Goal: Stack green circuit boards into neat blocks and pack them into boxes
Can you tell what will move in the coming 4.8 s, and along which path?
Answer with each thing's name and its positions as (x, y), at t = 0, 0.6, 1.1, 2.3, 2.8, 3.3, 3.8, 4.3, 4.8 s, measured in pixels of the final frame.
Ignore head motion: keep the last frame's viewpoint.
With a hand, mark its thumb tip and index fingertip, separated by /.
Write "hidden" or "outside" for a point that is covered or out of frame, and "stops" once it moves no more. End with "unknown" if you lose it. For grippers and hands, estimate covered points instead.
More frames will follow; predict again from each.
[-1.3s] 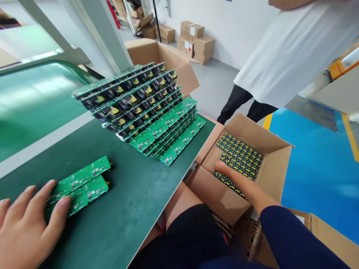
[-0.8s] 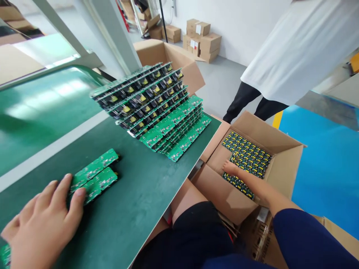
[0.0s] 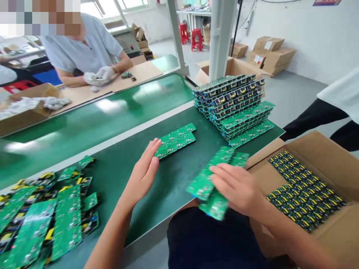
green circuit board strip: (210, 173) (179, 158) (169, 159) (169, 154) stops
green circuit board strip: (224, 188) (191, 173) (178, 167) (178, 163) (178, 163) (178, 163) (178, 163) (178, 163) (173, 162)
green circuit board strip: hidden hidden hidden hidden (303, 207) (231, 176) (183, 178) (180, 172) (177, 173)
green circuit board strip: hidden hidden hidden hidden (312, 215) (250, 211) (190, 192) (186, 185) (182, 187)
left hand: (159, 158)/(161, 142) (171, 192)/(172, 165) (171, 181)/(177, 163) (181, 155)/(179, 138) (177, 165)/(174, 147) (160, 167)/(165, 146) (179, 208)/(181, 185) (163, 186)/(149, 167) (159, 177)/(146, 162)
right hand: (220, 185)/(212, 180) (173, 202)/(172, 169) (233, 198)/(233, 187) unknown

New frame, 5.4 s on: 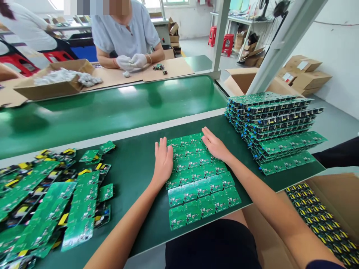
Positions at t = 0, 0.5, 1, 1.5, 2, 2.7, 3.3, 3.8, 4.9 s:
green circuit board strip: (197, 174) (197, 174) (197, 174) (197, 177) (194, 178) (197, 182) stops
green circuit board strip: (201, 189) (201, 189) (201, 189) (201, 192) (197, 194) (200, 199) stops
green circuit board strip: (205, 207) (205, 207) (205, 207) (205, 210) (200, 213) (204, 217) stops
left hand: (171, 144)/(166, 137) (170, 149)/(164, 138) (180, 153)/(173, 142) (176, 200)/(162, 176) (149, 245)/(142, 191) outside/(143, 206) outside/(143, 205) outside/(142, 202) (162, 255)/(154, 194)
right hand: (201, 135)/(199, 127) (205, 137)/(202, 129) (200, 144)/(199, 133) (226, 174)/(225, 156) (240, 181)/(238, 155) (246, 187)/(243, 167) (244, 187)/(242, 167) (243, 183)/(236, 168) (238, 183)/(232, 166)

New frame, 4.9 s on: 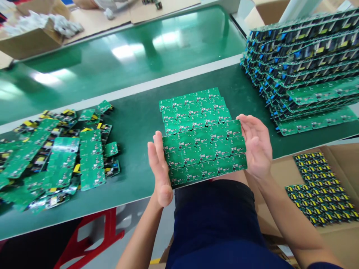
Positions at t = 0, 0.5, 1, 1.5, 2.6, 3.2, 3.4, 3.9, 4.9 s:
green circuit board strip: (190, 99) (190, 99) (190, 99) (190, 99) (190, 99) (188, 83) (184, 72) (186, 76) (187, 79)
green circuit board strip: (194, 111) (194, 111) (194, 111) (194, 111) (194, 111) (193, 99) (190, 96) (192, 100) (192, 101)
green circuit board strip: (197, 123) (197, 123) (197, 123) (197, 123) (197, 123) (196, 114) (195, 114) (196, 118) (197, 120)
right hand: (253, 138)/(248, 118) (248, 137)/(246, 117) (246, 137)/(245, 117) (246, 135)/(243, 116) (240, 96)/(236, 85) (234, 62)/(226, 52) (255, 61)/(243, 34) (258, 72)/(250, 39) (261, 72)/(247, 45)

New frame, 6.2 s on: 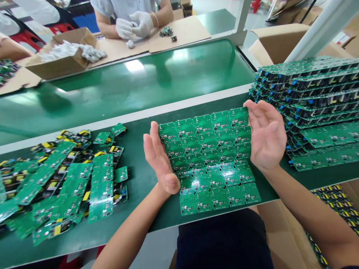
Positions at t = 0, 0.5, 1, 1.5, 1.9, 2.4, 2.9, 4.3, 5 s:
green circuit board strip: (207, 143) (207, 142) (207, 141) (206, 139) stops
green circuit board strip: (210, 158) (210, 157) (210, 156) (210, 154) (208, 148) (209, 151) stops
green circuit board strip: (213, 169) (213, 169) (213, 169) (213, 169) (213, 169) (213, 169) (213, 169) (211, 176) (219, 176)
green circuit board strip: (217, 181) (217, 181) (217, 181) (217, 181) (217, 181) (217, 181) (217, 181) (211, 172) (220, 185)
green circuit board strip: (220, 199) (220, 199) (220, 199) (220, 199) (220, 199) (220, 199) (219, 200) (211, 166) (222, 194)
left hand: (172, 178)/(149, 136) (169, 179)/(151, 131) (161, 171)/(151, 126) (162, 168)/(152, 122) (161, 133)/(155, 113) (171, 135)/(164, 120) (183, 206)/(180, 216) (181, 179)/(174, 182) (179, 200)/(177, 189)
right hand: (275, 121)/(261, 104) (274, 119)/(255, 100) (271, 117)/(251, 101) (263, 115)/(249, 100) (231, 114)/(225, 105) (229, 123)/(227, 110) (254, 187)/(271, 205) (243, 160)/(248, 160) (248, 185)/(249, 165)

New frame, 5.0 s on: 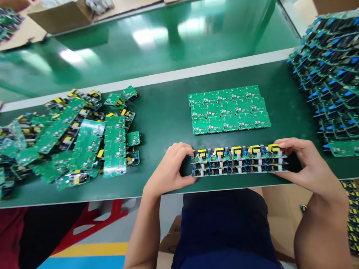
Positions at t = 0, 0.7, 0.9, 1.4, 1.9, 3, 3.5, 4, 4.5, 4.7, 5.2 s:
green circuit board strip: (238, 153) (237, 153) (237, 152) (236, 153) (236, 152) (233, 153) (232, 153) (231, 154) (232, 152) (232, 151) (227, 157)
green circuit board strip: (239, 162) (238, 162) (238, 161) (237, 162) (236, 162) (233, 163) (232, 163) (230, 163) (232, 161) (232, 160) (227, 164)
green circuit board strip: (240, 171) (239, 171) (238, 171) (237, 171) (237, 171) (234, 172) (233, 172) (231, 172) (233, 170) (233, 169) (227, 172)
left hand: (193, 171)/(192, 160) (193, 171)/(192, 159) (194, 171)/(192, 159) (194, 172)/(193, 158) (194, 172)/(193, 158) (196, 170)/(194, 157) (194, 170)/(193, 158) (193, 170)/(193, 158) (195, 170)/(195, 156) (200, 172)/(199, 151) (195, 170)/(197, 150)
right hand: (270, 166)/(277, 144) (269, 167)/(275, 142) (269, 168)/(276, 142) (269, 167)/(275, 143) (269, 166)/(274, 144) (269, 167)/(273, 147) (268, 168)/(274, 149) (268, 168)/(273, 150) (269, 168)/(271, 147) (268, 169)/(270, 140) (265, 174)/(266, 143)

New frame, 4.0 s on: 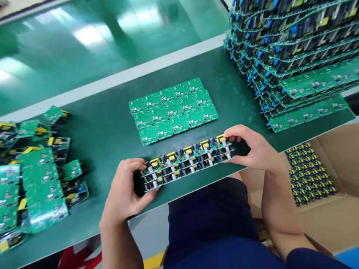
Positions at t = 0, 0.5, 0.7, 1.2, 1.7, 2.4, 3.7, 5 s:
green circuit board strip: (172, 111) (172, 111) (172, 111) (172, 111) (172, 111) (172, 111) (172, 111) (190, 160)
green circuit board strip: (178, 127) (178, 127) (178, 127) (178, 127) (178, 127) (178, 127) (178, 127) (189, 155)
green circuit board strip: (187, 152) (188, 151) (188, 150) (185, 157) (255, 143) outside outside outside
green circuit board strip: (188, 162) (189, 160) (189, 159) (186, 165) (252, 154) outside outside outside
green circuit board strip: (190, 172) (190, 170) (190, 168) (187, 172) (250, 166) outside outside outside
left hand: (153, 181)/(146, 170) (155, 180)/(148, 167) (160, 181)/(152, 160) (157, 180)/(151, 158) (200, 167)/(197, 151) outside/(293, 89) (192, 127)/(189, 103) (145, 157)/(139, 177)
right hand: (223, 158)/(223, 139) (223, 158)/(221, 137) (222, 159)/(217, 130) (221, 164)/(216, 133) outside outside outside (232, 140)/(244, 157)

